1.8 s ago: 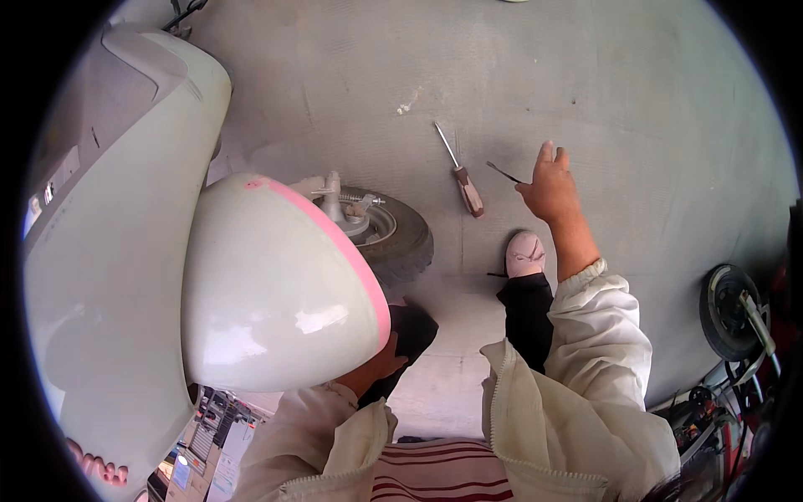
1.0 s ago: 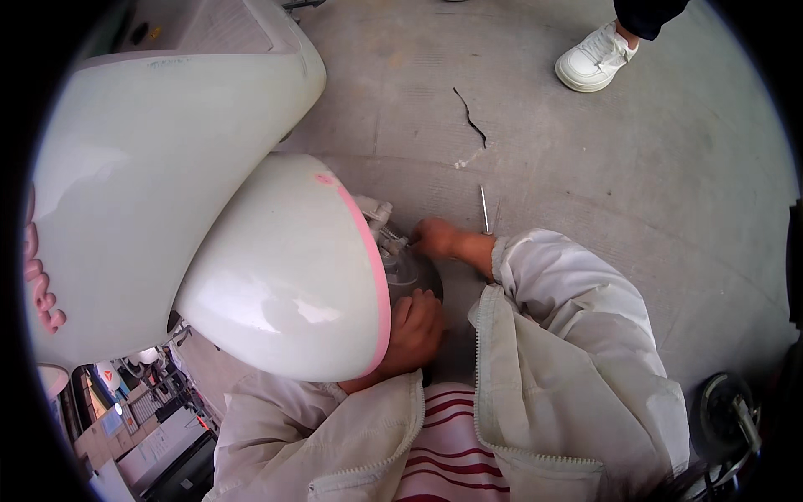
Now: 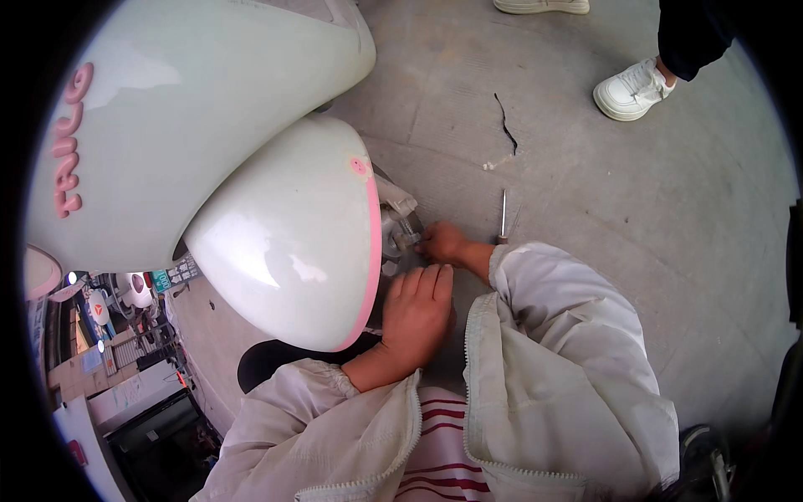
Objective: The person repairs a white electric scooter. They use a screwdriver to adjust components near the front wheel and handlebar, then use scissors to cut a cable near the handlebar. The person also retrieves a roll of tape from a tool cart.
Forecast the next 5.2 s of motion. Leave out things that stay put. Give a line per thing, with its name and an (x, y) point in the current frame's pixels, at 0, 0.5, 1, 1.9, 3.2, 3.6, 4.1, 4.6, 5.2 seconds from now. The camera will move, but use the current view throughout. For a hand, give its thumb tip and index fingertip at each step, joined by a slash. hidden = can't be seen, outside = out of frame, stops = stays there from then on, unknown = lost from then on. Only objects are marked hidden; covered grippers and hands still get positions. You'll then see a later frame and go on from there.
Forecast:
left hand: (444, 297)/(445, 270) (395, 234)/(382, 201) (393, 239)/(383, 214) (390, 234)/(383, 218) (393, 239)/(383, 216) (390, 231)/(384, 215) (386, 231)/(379, 218) (393, 239)/(382, 216) (389, 229)/(381, 218)
right hand: (416, 254)/(422, 245) (395, 244)/(396, 246) (392, 248)/(400, 242) (424, 260)/(413, 244) (426, 264)/(417, 247) (426, 262)/(419, 246) (420, 257)/(416, 252) (421, 254)/(419, 250) (412, 257)/(416, 253)

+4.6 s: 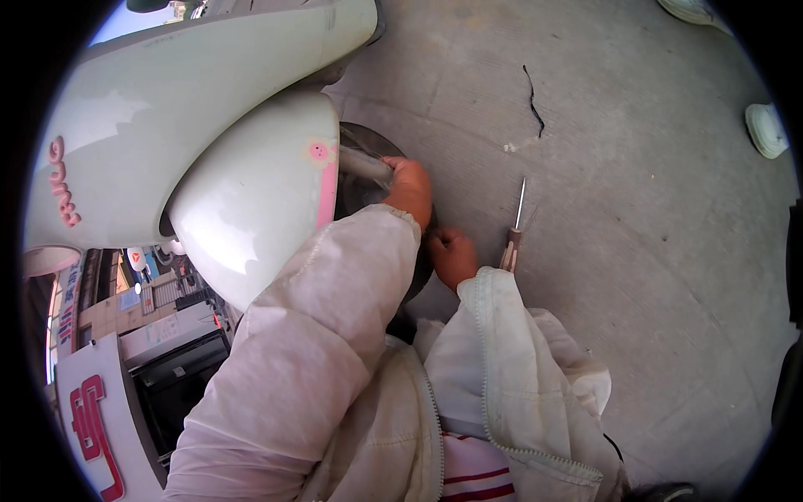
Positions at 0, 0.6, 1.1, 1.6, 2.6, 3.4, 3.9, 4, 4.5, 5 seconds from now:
left hand: (408, 215)/(402, 190) (405, 205)/(401, 191) (409, 206)/(404, 189) (405, 203)/(401, 190) (406, 202)/(403, 181) (519, 198)/(502, 153) (275, 257)/(249, 230) (241, 287)/(222, 270) (68, 305)/(59, 281) (68, 273)/(84, 247)
right hand: (433, 234)/(434, 230) (425, 236)/(432, 232) (423, 234)/(431, 229) (424, 233)/(430, 229) (420, 235)/(431, 234) (431, 235)/(436, 232) (492, 210)/(498, 211) (497, 205)/(503, 203) (478, 205)/(492, 185) (77, 277)/(78, 239)

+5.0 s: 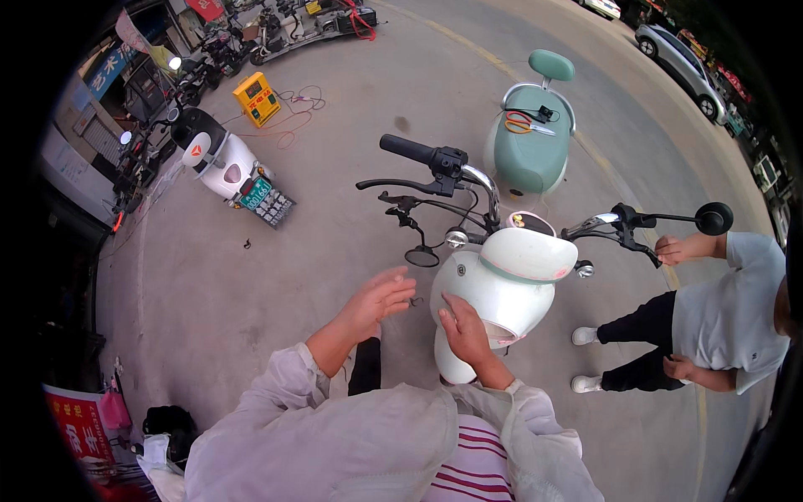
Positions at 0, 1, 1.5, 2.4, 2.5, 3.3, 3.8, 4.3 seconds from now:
black brake lever assembly with round mirror: (404, 213) (401, 235) (404, 242) (395, 236) (397, 237) (388, 234) (389, 240) (394, 247)
black brake cable with metal end: (439, 205) (435, 228) (444, 235) (410, 225) (412, 229) (404, 220) (397, 220) (393, 219)
left hand: (399, 270)/(410, 268) (404, 263)/(418, 233) (409, 267)/(404, 243) (408, 271)/(411, 234) (406, 267)/(410, 240) (393, 253)/(391, 248) (393, 263)/(393, 252) (395, 267)/(396, 258)
right hand: (442, 314)/(448, 290) (439, 240)/(430, 246) (440, 233)/(430, 240) (418, 242)/(423, 230) (419, 249)/(424, 240) (422, 247)/(423, 241) (413, 245)/(412, 239) (410, 239)/(404, 235)

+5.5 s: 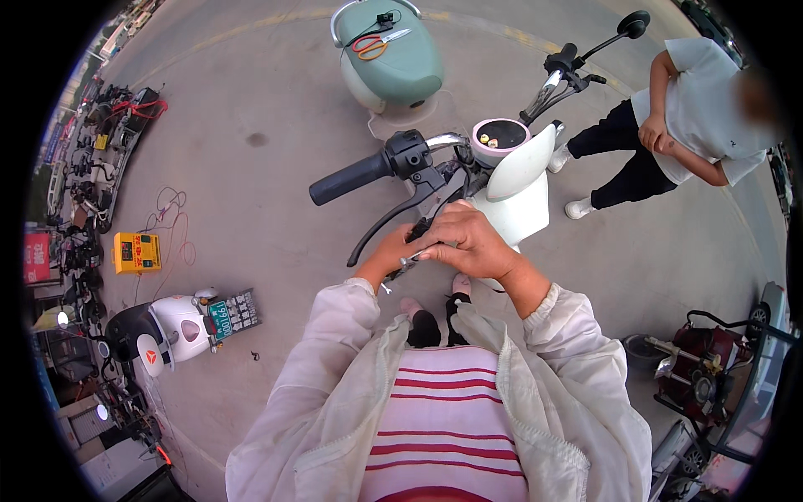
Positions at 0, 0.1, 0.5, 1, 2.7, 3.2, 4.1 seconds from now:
black brake lever assembly with round mirror: (412, 241) (416, 242) (420, 244) (437, 267) (449, 233) (413, 258) hidden
black brake cable with metal end: (415, 256) (418, 261) (404, 260) (405, 251) (443, 257) (397, 255) (423, 225)
left hand: (429, 244)/(422, 233) (432, 247)/(424, 236) (390, 264)/(400, 257) (391, 247)/(391, 240) (451, 253)/(455, 234) (401, 257)/(403, 253) (429, 228)/(434, 223)
right hand: (429, 260)/(429, 250) (428, 262)/(429, 252) (416, 259)/(418, 232) (421, 250)/(421, 245) (433, 232)/(438, 198) (404, 270)/(402, 242) (419, 232)/(416, 220)

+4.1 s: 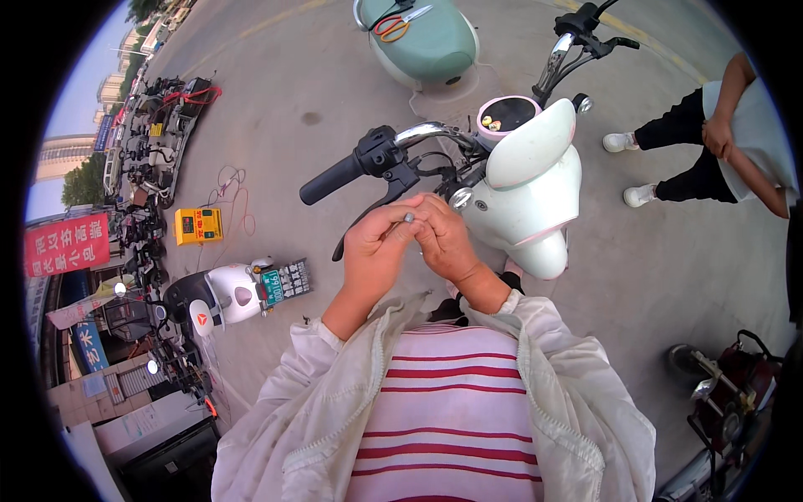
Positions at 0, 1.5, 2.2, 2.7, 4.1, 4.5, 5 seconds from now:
black brake cable with metal end: (410, 218) (407, 204) (422, 173) (432, 170) (447, 202) (448, 201) (442, 189)
left hand: (413, 222)/(419, 217) (376, 190)/(400, 191) (375, 191)/(398, 196) (458, 206)/(449, 192) (449, 216)/(446, 209) (443, 210)/(442, 203) (432, 196)/(431, 187)
right hand: (407, 225)/(407, 212) (416, 215)/(417, 231) (427, 174)/(435, 178) (432, 172)/(442, 177) (446, 191)/(454, 197) (455, 204)/(468, 208) (439, 204)/(438, 184)

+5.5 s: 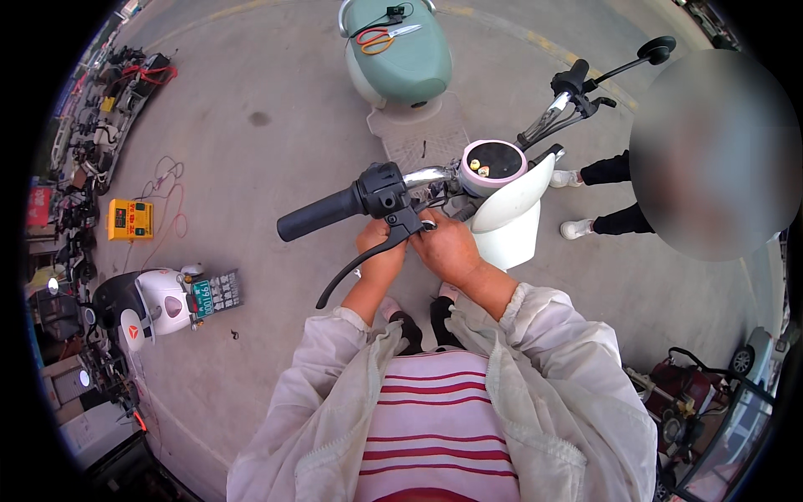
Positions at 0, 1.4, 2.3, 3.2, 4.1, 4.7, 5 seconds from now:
black brake cable with metal end: (424, 225) (424, 223) (443, 203) (427, 213) (425, 215) (426, 219) (429, 211)
black curved brake lever: (353, 265) (353, 265) (353, 265) (353, 265) (386, 249) (389, 251) (394, 248)
left hand: (405, 225)/(401, 223) (431, 243)/(455, 192) (414, 228)/(439, 188) (409, 242)/(429, 186) (380, 255)/(365, 248) (388, 257)/(372, 253) (399, 253)/(378, 250)
right hand: (411, 232)/(417, 224) (415, 219)/(408, 204) (455, 209)/(451, 201) (442, 215)/(436, 216) (440, 216)/(439, 220) (439, 223)/(444, 225) (444, 211)/(440, 213)

